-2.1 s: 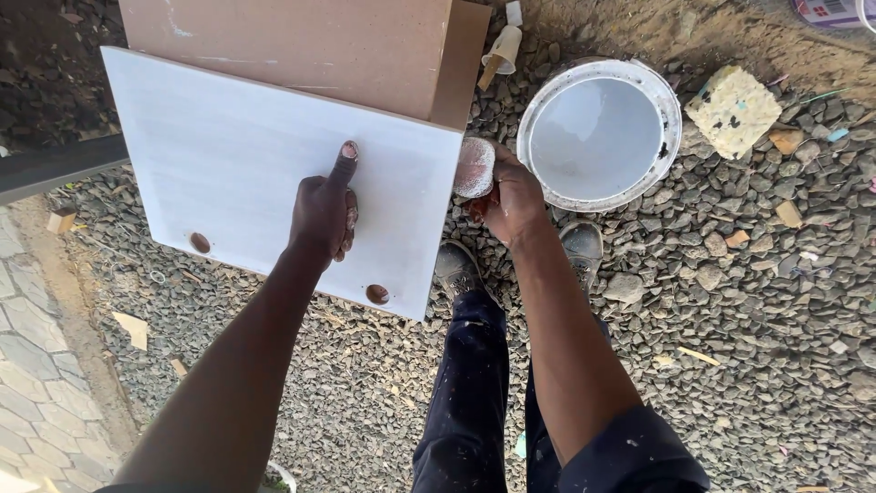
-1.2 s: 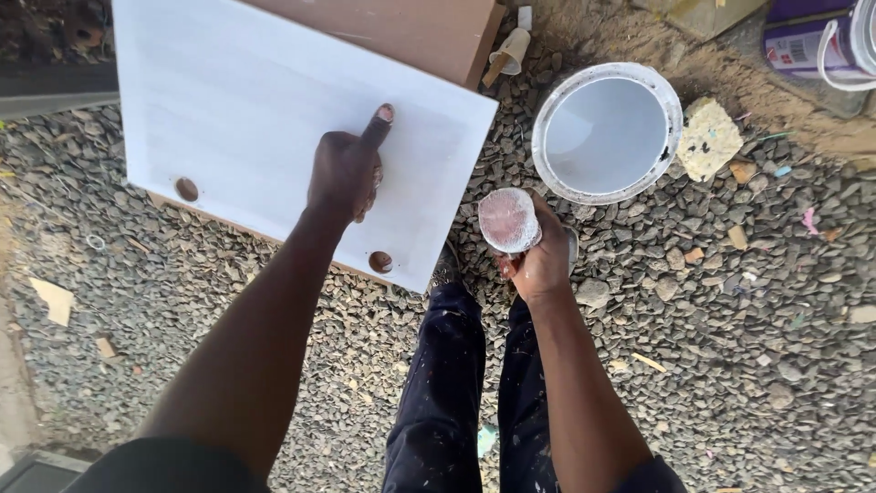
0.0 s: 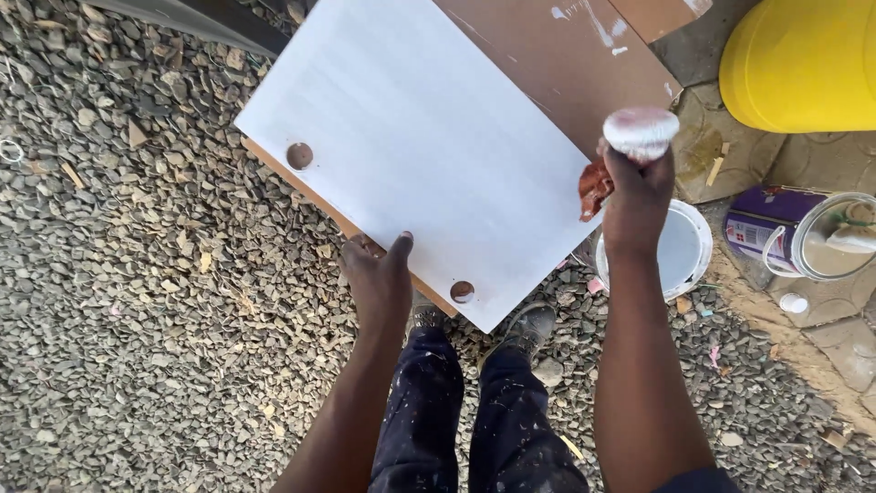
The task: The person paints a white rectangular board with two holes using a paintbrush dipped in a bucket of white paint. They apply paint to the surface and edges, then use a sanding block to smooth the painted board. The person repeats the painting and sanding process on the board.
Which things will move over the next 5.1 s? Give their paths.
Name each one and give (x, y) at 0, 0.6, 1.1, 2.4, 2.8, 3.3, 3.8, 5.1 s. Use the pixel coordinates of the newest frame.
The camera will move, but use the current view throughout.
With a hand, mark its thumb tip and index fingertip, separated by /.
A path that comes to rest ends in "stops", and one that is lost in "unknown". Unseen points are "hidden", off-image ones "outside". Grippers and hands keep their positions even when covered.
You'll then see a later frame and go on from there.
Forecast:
white rectangular board with two holes: (422, 151) (436, 186) (450, 195) (485, 195) (492, 205) (468, 210) (433, 190) (549, 199)
round paint-covered applicator pad: (639, 134) (643, 193) (592, 319) (552, 291) (501, 350) (489, 389) (595, 254) (647, 297)
left hand: (410, 235)/(363, 239) (449, 273)/(384, 267) (560, 248)/(546, 257) (589, 197)/(553, 250) (600, 201)/(559, 255) (577, 214)/(550, 260) (416, 242)/(353, 240) (628, 299)/(624, 283)
right hand: (593, 144)/(609, 132) (614, 211)/(627, 206) (608, 326)/(588, 321) (557, 274)/(548, 257) (501, 344)/(491, 327) (494, 379)/(482, 376) (608, 256)/(590, 252) (659, 302)/(655, 293)

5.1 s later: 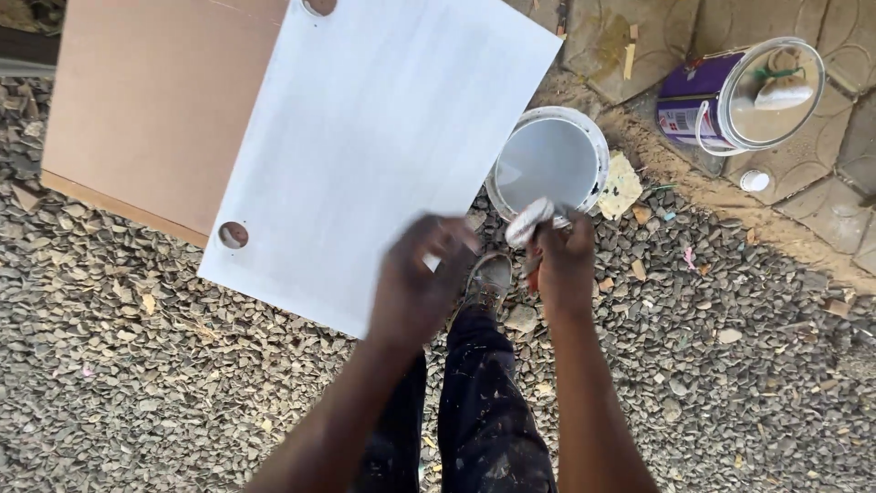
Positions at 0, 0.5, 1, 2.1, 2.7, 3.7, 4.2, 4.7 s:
white rectangular board with two holes: (383, 144) (383, 144) (383, 144) (383, 144) (383, 144) (383, 144) (383, 144) (402, 148)
round paint-covered applicator pad: (531, 223) (527, 153) (527, 165) (536, 181) (523, 155) (530, 200) (526, 214) (536, 237)
left hand: (466, 236)/(465, 219) (514, 243)/(489, 218) (502, 213)/(483, 209) (491, 215)/(489, 208) (499, 228)/(487, 216) (489, 216)/(487, 203) (500, 238)/(500, 228) (235, 241)/(203, 217)
right hand: (537, 226)/(543, 216) (525, 158)/(523, 147) (535, 160)/(531, 158) (543, 172)/(539, 175) (525, 154)/(525, 152) (521, 178)/(519, 184) (527, 194)/(525, 202) (560, 220)/(519, 215)

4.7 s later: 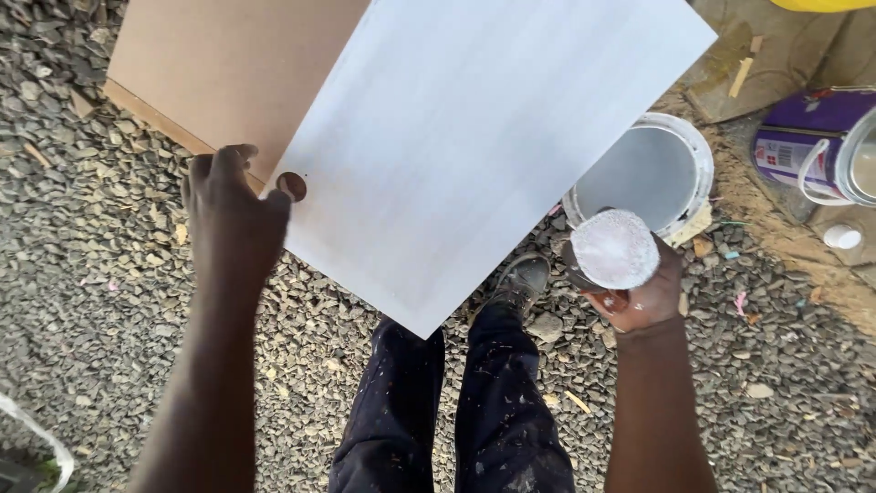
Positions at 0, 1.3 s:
white rectangular board with two holes: (482, 120) (402, 102)
round paint-covered applicator pad: (613, 251) (555, 204)
left hand: (288, 189)/(258, 156) (263, 180)/(267, 173)
right hand: (648, 238)/(598, 222) (565, 212)/(567, 202)

